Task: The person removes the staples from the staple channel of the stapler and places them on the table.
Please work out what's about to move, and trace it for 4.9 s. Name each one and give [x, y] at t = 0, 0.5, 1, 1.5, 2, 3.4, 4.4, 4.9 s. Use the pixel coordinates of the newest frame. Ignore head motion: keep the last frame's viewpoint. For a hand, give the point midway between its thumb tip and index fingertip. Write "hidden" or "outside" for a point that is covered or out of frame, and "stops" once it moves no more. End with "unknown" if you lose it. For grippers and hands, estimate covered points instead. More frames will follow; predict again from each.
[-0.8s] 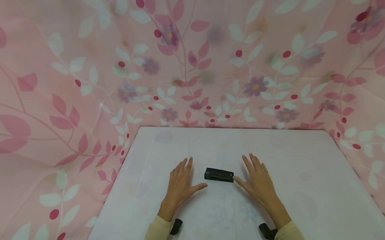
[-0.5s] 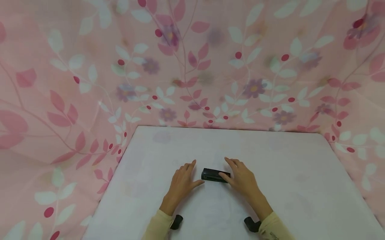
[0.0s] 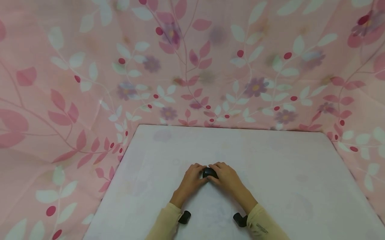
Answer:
black stapler: [213, 174] [213, 173] [213, 174] [214, 173] [223, 176] [229, 176] stops
right hand: [207, 173] [207, 174] [208, 174] [209, 172] [227, 169] [255, 179] [235, 169] [214, 176]

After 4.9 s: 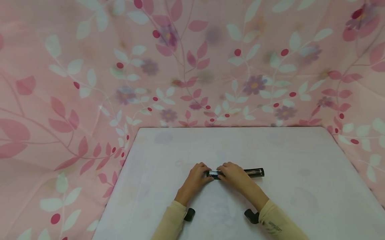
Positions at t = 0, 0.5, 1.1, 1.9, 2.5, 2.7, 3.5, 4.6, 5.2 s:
black stapler: [232, 174] [233, 174] [239, 174] [241, 174] [240, 174] [240, 174] [241, 174] [233, 174] [233, 175]
silver strip of staples: [214, 173] [214, 173] [214, 173] [213, 173] [212, 173] [212, 173] [213, 172] [225, 187] [229, 190]
right hand: [217, 175] [218, 177] [215, 179] [213, 172] [214, 173] [214, 174] [214, 173] [227, 186] [230, 191]

